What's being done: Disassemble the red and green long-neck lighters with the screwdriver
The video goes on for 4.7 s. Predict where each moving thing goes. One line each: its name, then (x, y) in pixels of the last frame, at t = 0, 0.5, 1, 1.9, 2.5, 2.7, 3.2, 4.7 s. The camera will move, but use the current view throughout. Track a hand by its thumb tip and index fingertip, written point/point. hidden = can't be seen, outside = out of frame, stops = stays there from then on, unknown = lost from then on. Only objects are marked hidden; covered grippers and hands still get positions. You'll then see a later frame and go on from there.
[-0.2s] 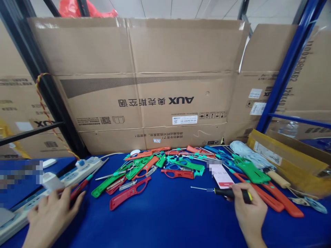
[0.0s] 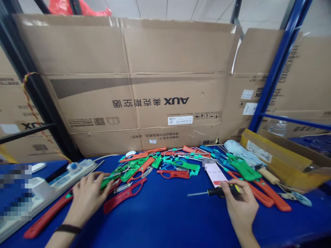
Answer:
black and yellow screwdriver: (221, 192) (236, 193) (188, 171) (188, 178) (190, 174) (189, 174) (182, 180) (187, 174)
orange-red lighter shell half: (146, 164) (146, 164) (146, 164) (144, 166) (138, 152) (138, 152) (164, 178) (171, 180)
orange-red lighter shell half: hidden hidden hidden hidden hidden hidden (138, 157) (138, 141)
left hand: (111, 180)/(110, 177) (160, 163)/(158, 161) (142, 159)/(141, 154) (144, 170)/(140, 168) (138, 159)/(138, 155) (135, 158)/(135, 154) (159, 175)/(156, 175) (134, 141)/(136, 141)
right hand: (221, 181)/(229, 183) (247, 184)/(251, 182) (182, 170)/(181, 168) (189, 181)/(185, 178) (188, 175)/(188, 174) (186, 175)/(186, 173) (176, 180)/(172, 177) (184, 172)/(182, 170)

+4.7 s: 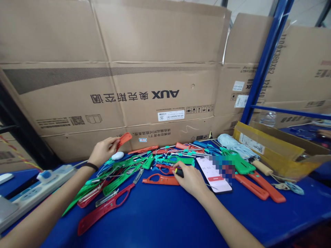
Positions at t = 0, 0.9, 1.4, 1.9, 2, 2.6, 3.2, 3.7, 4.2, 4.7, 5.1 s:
black and yellow screwdriver: (180, 173) (175, 188) (180, 179) (177, 187) (177, 187) (183, 179) (179, 179) (185, 189) (185, 186) (184, 188) (185, 185)
orange-red lighter shell half: (162, 180) (160, 191) (166, 181) (161, 199) (163, 200) (172, 205) stops
orange-red lighter shell half: (122, 141) (170, 187) stops
metal lighter neck with green collar and wires: (92, 181) (92, 181) (86, 184) (87, 165) (88, 160) (155, 177) (154, 180) (156, 194) (151, 195) (155, 198) (155, 199)
left hand: (120, 141)/(123, 141) (154, 186)/(161, 174) (95, 181)/(94, 183) unknown
right hand: (176, 171)/(175, 169) (167, 195)/(163, 188) (176, 184)/(176, 182) (169, 202)/(168, 192) (167, 200)/(169, 193) (166, 180)/(169, 172) (164, 179)/(164, 172) (166, 171)/(167, 185) (168, 171)/(162, 176) (168, 171)/(164, 178) (169, 169)/(165, 173)

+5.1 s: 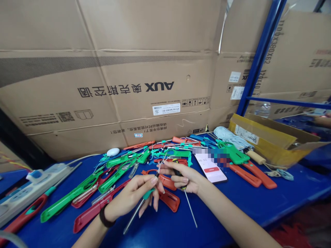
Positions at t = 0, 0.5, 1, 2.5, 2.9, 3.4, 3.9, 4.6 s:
black and yellow screwdriver: (180, 178) (178, 177) (180, 176) (180, 164) (179, 165) (180, 163) stops
metal lighter neck with green collar and wires: (148, 194) (150, 192) (146, 190) (147, 192) (155, 196) (150, 194) (152, 196) (152, 193)
right hand: (164, 163)/(161, 167) (169, 162)/(161, 165) (169, 159)/(164, 163) (164, 161)/(164, 157) (163, 164)/(163, 159) (166, 164)/(166, 154) (165, 163)/(168, 153) (167, 161)/(168, 152)

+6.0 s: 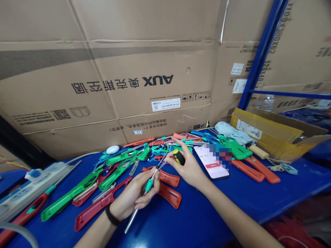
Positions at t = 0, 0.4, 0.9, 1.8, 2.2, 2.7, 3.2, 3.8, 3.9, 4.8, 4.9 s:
metal lighter neck with green collar and wires: (149, 185) (149, 186) (150, 187) (146, 179) (144, 176) (145, 177) (143, 177) (142, 177) (143, 176) (144, 180) (146, 182)
left hand: (158, 169)/(159, 181) (157, 170)/(158, 182) (159, 171)/(159, 183) (159, 170)/(160, 170) (154, 165)/(156, 166) (155, 167)/(157, 168) (156, 169)/(158, 169) (158, 169)/(159, 167) (159, 170)/(160, 168) (158, 169)/(161, 173) (157, 168)/(161, 173)
right hand: (167, 159)/(171, 139) (165, 161)/(169, 140) (163, 163)/(167, 141) (170, 149)/(173, 152) (164, 165)/(161, 159) (167, 153)/(165, 161) (169, 149)/(170, 159) (169, 152)/(170, 155) (169, 152)/(170, 155) (164, 164)/(166, 168) (164, 165)/(166, 168)

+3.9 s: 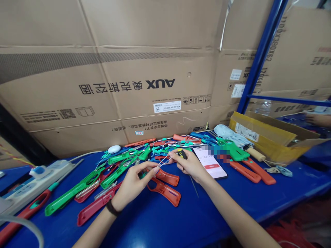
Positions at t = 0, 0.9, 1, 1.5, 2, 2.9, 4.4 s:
black and yellow screwdriver: (183, 156) (178, 162) (178, 162) (178, 165) (179, 164) (184, 156) (180, 160)
metal lighter neck with green collar and wires: (144, 174) (145, 177) (147, 180) (146, 183) (147, 183) (146, 180) (144, 178)
left hand: (160, 169)/(161, 167) (160, 168)/(162, 172) (158, 167)/(162, 172) (160, 171)/(164, 175) (160, 171)/(162, 174) (157, 166)/(160, 165) (157, 165)/(156, 174)
right hand: (170, 152)/(170, 155) (165, 164)/(166, 167) (165, 164)/(166, 167) (166, 167)/(166, 169) (166, 165)/(164, 165) (170, 153)/(170, 157) (170, 161)/(165, 160)

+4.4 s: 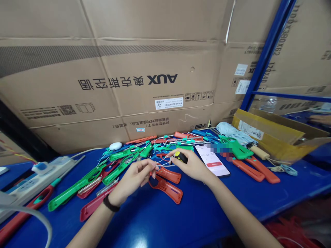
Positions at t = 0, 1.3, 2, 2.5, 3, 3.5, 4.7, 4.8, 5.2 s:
black and yellow screwdriver: (183, 158) (185, 162) (185, 163) (193, 168) (172, 165) (169, 170) (187, 184) (185, 185) (183, 185)
orange-red lighter shell half: (169, 188) (169, 188) (169, 188) (169, 188) (169, 188) (169, 188) (140, 209) (139, 210) (139, 207)
metal lighter neck with green collar and wires: (145, 176) (140, 172) (140, 183) (145, 194) (137, 182) (156, 173) (179, 191) (176, 192) (175, 191)
left hand: (159, 162)/(158, 172) (154, 158)/(153, 166) (151, 189)/(161, 169) (160, 186)/(165, 183) (140, 170)/(142, 168) (159, 161)/(154, 162) (126, 206)/(134, 194) (126, 207)/(133, 200) (136, 215)/(139, 197)
right hand: (172, 159)/(167, 158) (172, 152)/(165, 161) (169, 166)/(171, 168) (176, 171)/(177, 172) (153, 164)/(155, 163) (154, 178)/(161, 177) (182, 199)/(177, 192) (179, 200)/(174, 196) (179, 197)/(175, 194)

